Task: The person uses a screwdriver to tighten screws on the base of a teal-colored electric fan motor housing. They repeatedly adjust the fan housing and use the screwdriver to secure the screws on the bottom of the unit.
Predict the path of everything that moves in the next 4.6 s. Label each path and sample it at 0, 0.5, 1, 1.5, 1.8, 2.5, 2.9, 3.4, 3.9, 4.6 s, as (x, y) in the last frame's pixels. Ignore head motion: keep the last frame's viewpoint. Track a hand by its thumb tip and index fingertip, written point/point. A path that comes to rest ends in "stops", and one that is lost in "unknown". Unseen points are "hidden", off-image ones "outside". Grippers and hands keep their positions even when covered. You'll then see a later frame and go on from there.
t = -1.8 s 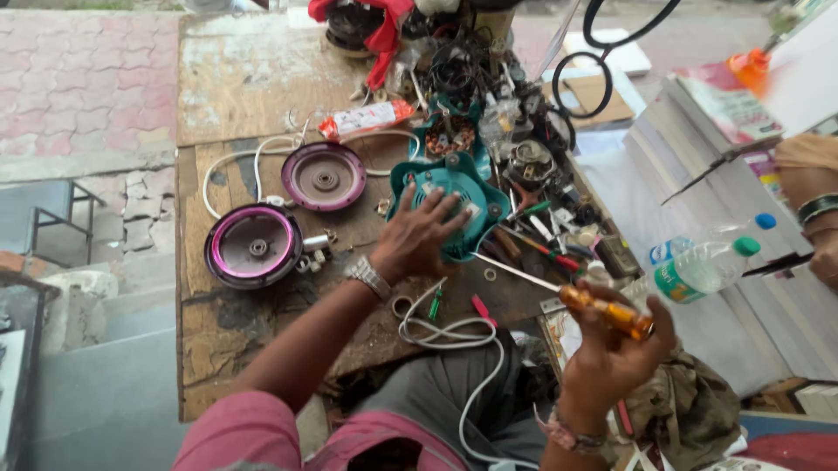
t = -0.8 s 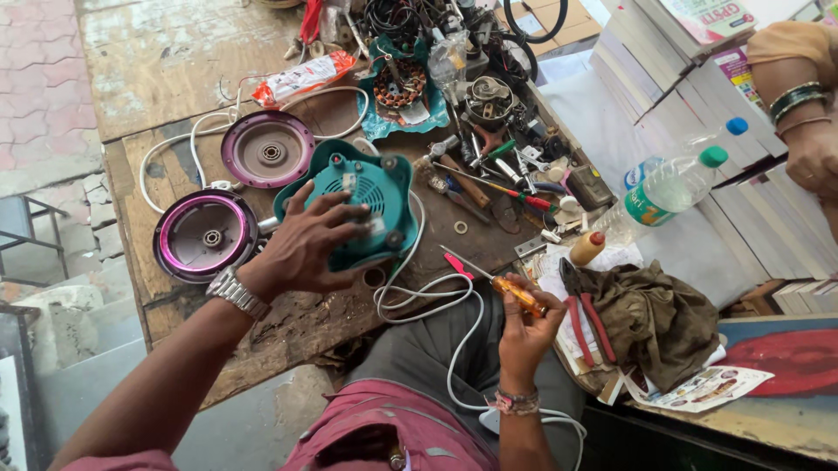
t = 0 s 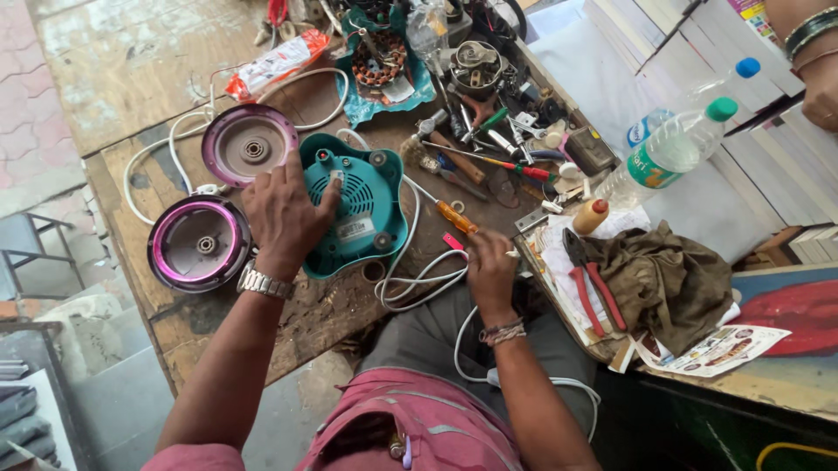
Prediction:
teal and white motor housing with cord: (347, 205) (349, 207) (352, 206) (351, 207) (353, 209) (349, 205) (352, 205) (353, 205) (351, 204) (434, 262)
small pink-handled screwdriver: (453, 242) (451, 240) (472, 216) (498, 187) stops
left hand: (336, 183)/(291, 145) (340, 186)/(294, 149) (342, 183)/(297, 149) (343, 183)/(294, 147) (343, 188)/(295, 150) (340, 182)/(292, 147) (341, 184)/(295, 149) (342, 184)/(296, 150) (341, 182)/(294, 146) (437, 299)/(444, 267)
right hand: (466, 245)/(470, 226) (443, 246)/(447, 231) (459, 220)/(463, 215) (400, 234)/(403, 237) (422, 242)/(419, 242) (424, 227)/(408, 221) (429, 242)/(406, 229) (414, 242)/(394, 229) (419, 248)/(405, 223) (453, 320)/(459, 294)

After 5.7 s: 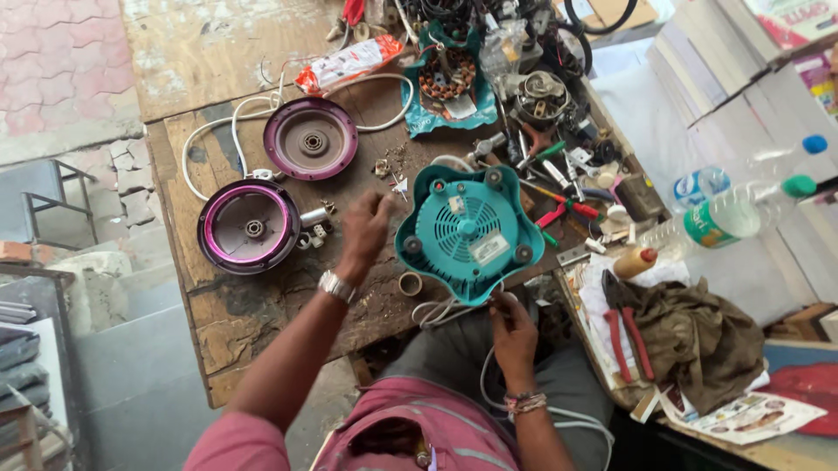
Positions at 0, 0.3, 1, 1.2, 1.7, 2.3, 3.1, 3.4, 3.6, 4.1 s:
teal and white motor housing with cord: (469, 232) (468, 233) (457, 254) (458, 258) (466, 243) (459, 235) (459, 227) (458, 229) (460, 230) (464, 226)
left hand: (392, 186)/(400, 198) (411, 140)/(408, 138) (404, 133)/(401, 131) (369, 196)/(367, 186) (465, 288)/(472, 288) (459, 277)/(462, 279) (461, 268)/(467, 269) (462, 282)/(464, 282) (467, 277)/(470, 276) (472, 276)/(474, 269)
right hand: (492, 303)/(497, 284) (473, 279)/(482, 260) (466, 295)/(478, 271) (464, 298)/(481, 271) (466, 291)/(480, 267) (468, 283)/(476, 260) (467, 276)/(475, 250) (469, 277)/(474, 255) (469, 277)/(474, 258) (515, 261)/(522, 252)

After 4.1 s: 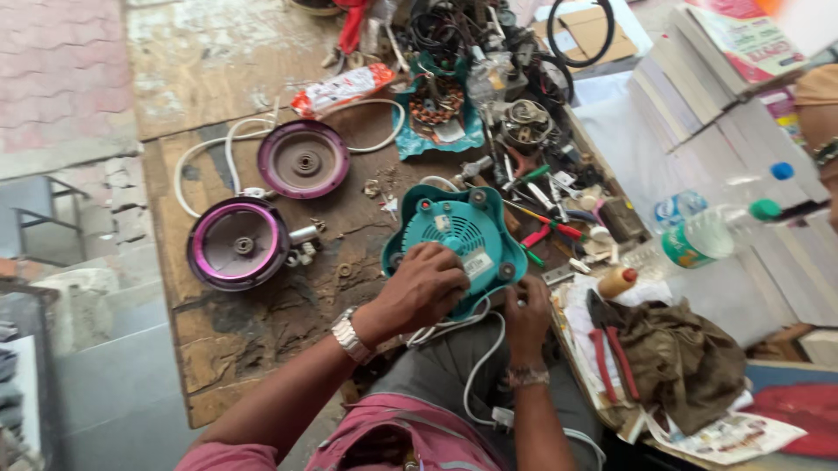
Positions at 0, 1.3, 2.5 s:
teal and white motor housing with cord: (453, 246) (454, 235) (454, 218)
orange-handled screwdriver: hidden (616, 178) (520, 205)
left hand: (461, 295)/(462, 288) (460, 293)/(467, 270) (459, 273)/(468, 254)
right hand: (504, 281)/(510, 272) (607, 169)/(652, 137) (481, 213)/(545, 161)

